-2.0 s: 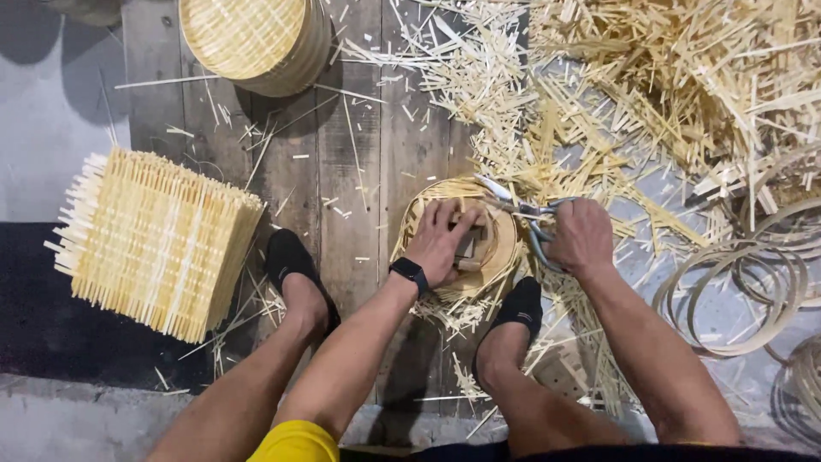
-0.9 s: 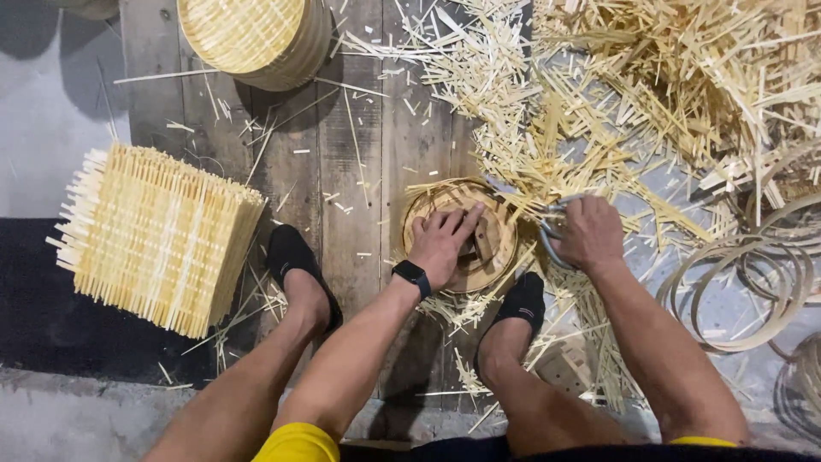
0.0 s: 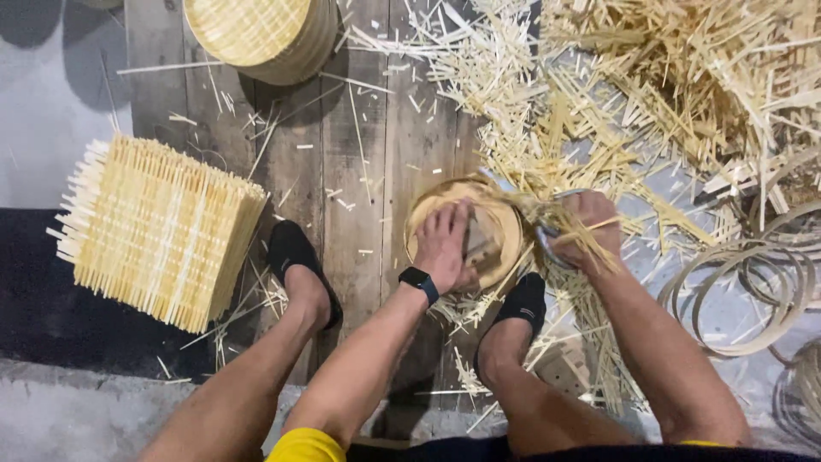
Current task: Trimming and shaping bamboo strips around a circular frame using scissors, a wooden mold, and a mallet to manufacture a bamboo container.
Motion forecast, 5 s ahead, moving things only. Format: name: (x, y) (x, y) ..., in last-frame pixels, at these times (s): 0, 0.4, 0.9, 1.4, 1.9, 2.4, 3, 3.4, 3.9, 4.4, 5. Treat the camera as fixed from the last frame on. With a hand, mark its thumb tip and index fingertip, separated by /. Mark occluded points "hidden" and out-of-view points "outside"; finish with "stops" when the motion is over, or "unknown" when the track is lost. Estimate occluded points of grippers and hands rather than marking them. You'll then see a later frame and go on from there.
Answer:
large metal scissors: (539, 214) (538, 213) (529, 210) (530, 210) (537, 212) (611, 197) (605, 213) stops
round wooden mold with block handle: (466, 235) (459, 235) (460, 233) (461, 237) (451, 236) (454, 238) (464, 245) (464, 238) (461, 229) (454, 247) (465, 241)
round woven bamboo tray: (463, 236) (457, 235) (459, 235) (460, 239) (452, 239) (455, 237) (466, 242) (464, 239) (460, 231) (446, 249) (423, 246)
left hand: (473, 268)/(459, 195) (458, 268)/(478, 201) (464, 266)/(464, 202) (450, 267)/(485, 220) (474, 275)/(483, 216) (439, 189)/(430, 176) (466, 184)/(463, 177) (416, 225)/(411, 222) (426, 267)/(433, 263) (406, 257)/(406, 248) (388, 227)/(401, 245)
right hand: (552, 221)/(568, 203) (538, 229)/(574, 215) (535, 231)/(560, 205) (559, 223)/(575, 210) (559, 224)/(569, 207) (582, 232)/(628, 214) (510, 233)/(521, 228) (515, 245)/(516, 250) (495, 267)/(491, 272) (439, 290)/(496, 217) (471, 263)/(492, 225)

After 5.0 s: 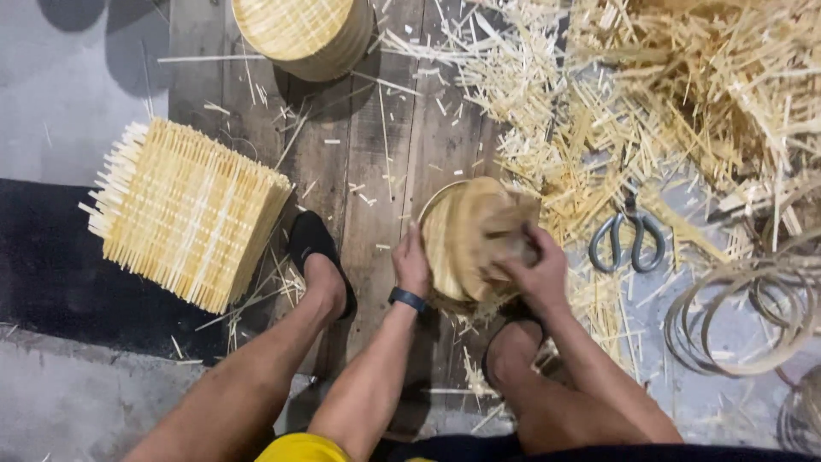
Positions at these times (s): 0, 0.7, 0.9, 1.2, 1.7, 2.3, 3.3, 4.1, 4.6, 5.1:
round wooden mold with block handle: (494, 239) (599, 239) (592, 242) (587, 247) (585, 252) (501, 236) (476, 200) hidden hidden hidden
round woven bamboo tray: (452, 243) (448, 203) (434, 140) outside outside outside stops
woven bamboo mat: (181, 212) (181, 212) (181, 212) (181, 212) (181, 212) (181, 212) (178, 194) (479, 208) (466, 203) (464, 201)
thin bamboo ring: hidden hidden hidden hidden hidden hidden hidden hidden (742, 308) (772, 320)
left hand: (414, 224)/(424, 243) (462, 268)/(468, 248) (417, 203)/(430, 189) (312, 57)/(324, 38) (318, 61)/(323, 40) (457, 203)/(456, 200) (252, 234)/(218, 210) (467, 308)/(477, 271) (412, 214)/(402, 209) (413, 210)/(386, 186)
right hand: (500, 260)/(521, 225) (624, 263)/(625, 274) (618, 262)/(608, 238) (612, 265)/(605, 237) (608, 268)/(607, 244) (557, 230)/(534, 221) (524, 242)/(513, 250) (531, 217)/(533, 211) (509, 219)/(521, 214) (736, 291)/(766, 306)

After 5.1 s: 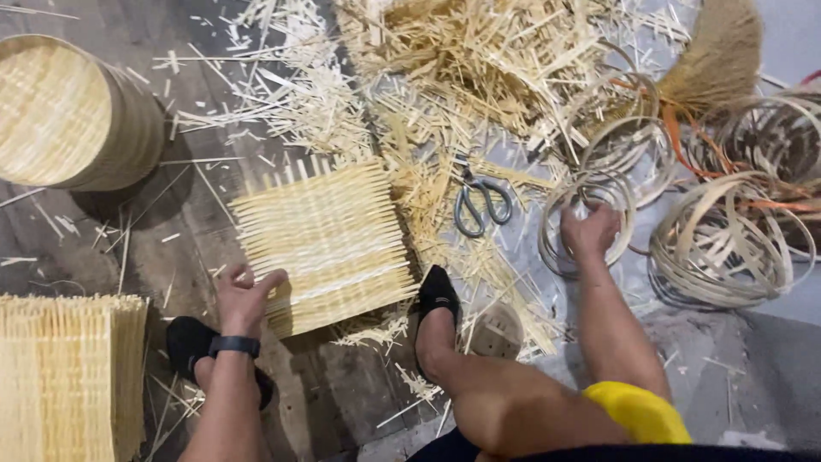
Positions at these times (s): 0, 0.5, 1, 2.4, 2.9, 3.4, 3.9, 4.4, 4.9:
thin bamboo ring: (589, 221) (533, 149) (231, 435) (149, 347) (220, 276) (322, 253) (336, 248) (331, 247) (340, 251)
left hand: (281, 275)/(246, 265) (267, 242)/(262, 230) (235, 252)/(263, 238) (165, 235)/(209, 231) (172, 229)/(209, 244) (287, 248)/(281, 243) (291, 251)/(281, 249) (293, 251)/(285, 252) (295, 253)/(300, 254)
right hand: (565, 209)/(588, 210) (551, 218)/(537, 216) (366, 322)/(323, 249) (320, 194)/(333, 165) (366, 172)/(358, 166) (397, 207)/(397, 199) (394, 204)/(397, 196) (396, 209)/(401, 202) (397, 212)/(406, 220)

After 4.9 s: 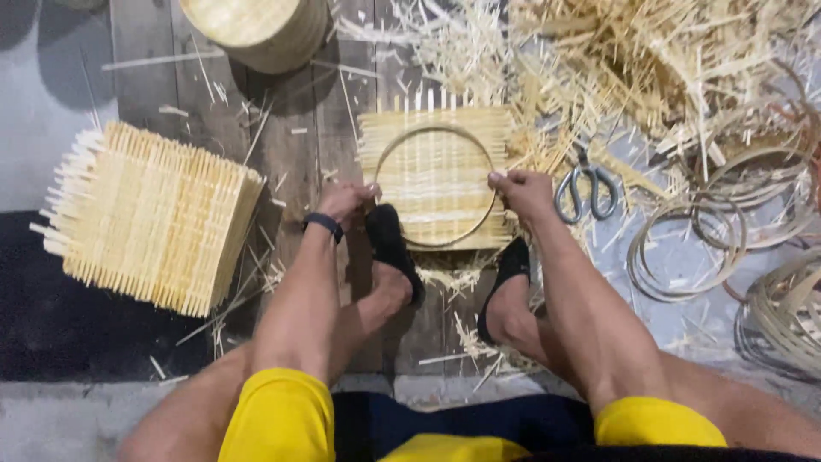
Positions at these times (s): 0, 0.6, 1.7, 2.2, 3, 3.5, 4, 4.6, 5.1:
large metal scissors: (584, 175) (584, 175) (584, 175) (584, 175) (581, 163) (578, 174) (567, 179) (503, 187) (515, 183)
round wooden mold with block handle: hidden hidden hidden hidden (443, 164) (443, 172) (466, 159) (444, 178) (453, 188)
woven bamboo mat: (435, 177) (435, 177) (463, 151) (443, 183) (447, 170) (449, 172) (472, 158) (449, 177) (458, 186)
thin bamboo ring: (435, 186) (437, 178) (457, 162) (443, 186) (442, 170) (443, 176) (465, 161) (445, 181) (453, 189)
left hand: (374, 185)/(378, 188) (377, 174)/(370, 172) (439, 112)/(437, 106) (429, 126)/(427, 132) (437, 211)/(442, 211) (479, 192)/(437, 132) (486, 189)/(488, 122) (480, 172)/(434, 153) (489, 197)/(456, 159)
right hand: (491, 171)/(496, 183) (495, 164)/(502, 160) (431, 214)/(423, 175) (457, 128)/(456, 135) (577, 192)/(582, 184) (568, 205)/(570, 200) (547, 209)/(551, 224) (489, 199)/(502, 222) (514, 203)/(537, 186)

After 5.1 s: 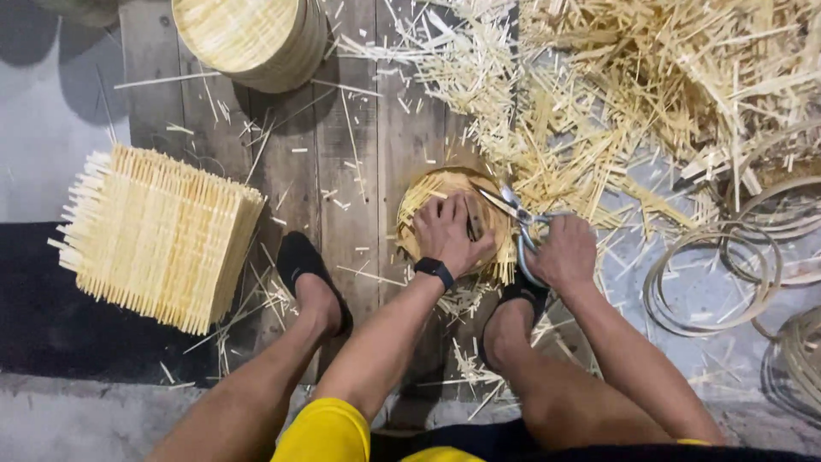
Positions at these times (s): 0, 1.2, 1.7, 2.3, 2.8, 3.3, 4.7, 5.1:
large metal scissors: (523, 221) (531, 208) (522, 206) (531, 213) (523, 208) (513, 207) (522, 203) (573, 188)
left hand: (493, 235)/(461, 192) (466, 259)/(449, 192) (452, 268)/(464, 203) (474, 231)/(413, 190) (478, 237)/(445, 199) (466, 263)/(464, 211) (459, 274)/(483, 215) (458, 268)/(480, 201)
right hand: (524, 241)/(552, 223) (530, 228)/(563, 205) (529, 221)/(556, 203) (545, 222)/(558, 206) (529, 223)/(553, 206) (516, 223)/(548, 209) (524, 219)/(556, 203) (559, 213)/(572, 201)

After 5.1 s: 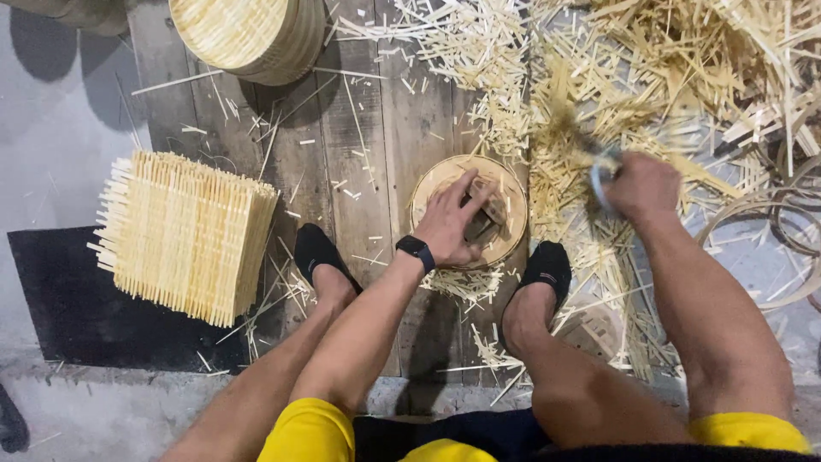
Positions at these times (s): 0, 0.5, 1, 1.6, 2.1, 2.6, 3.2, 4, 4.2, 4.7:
large metal scissors: (598, 160) (646, 281) (676, 78) (626, 144) stops
round wooden mold with block handle: (468, 212) (469, 214) (466, 210) (488, 216) (485, 218) (498, 194) (487, 199) (563, 174) (633, 184) (629, 186)
woven bamboo mat: (468, 212) (469, 214) (466, 210) (488, 215) (485, 218) (500, 197) (483, 202) (447, 207) (445, 202) (433, 130)
thin bamboo ring: (468, 212) (469, 214) (466, 210) (488, 215) (485, 218) (500, 197) (483, 202) (447, 207) (445, 202) (433, 130)
left hand: (475, 252)/(494, 182) (480, 249)/(480, 175) (473, 201)/(449, 154) (494, 156)/(480, 155) (427, 201)/(423, 200) (447, 220)/(459, 216) (451, 238)/(436, 214) (382, 196)/(399, 195) (400, 188)/(396, 184) (422, 202)/(433, 182)
right hand: (585, 188)/(600, 174) (642, 262)/(658, 257) (664, 102)/(688, 115) (536, 192)/(539, 196) (536, 230)/(533, 228) (542, 232)/(533, 237) (487, 232)/(549, 177) (561, 190)/(608, 158) (612, 197)/(692, 174) (607, 198)/(688, 183)

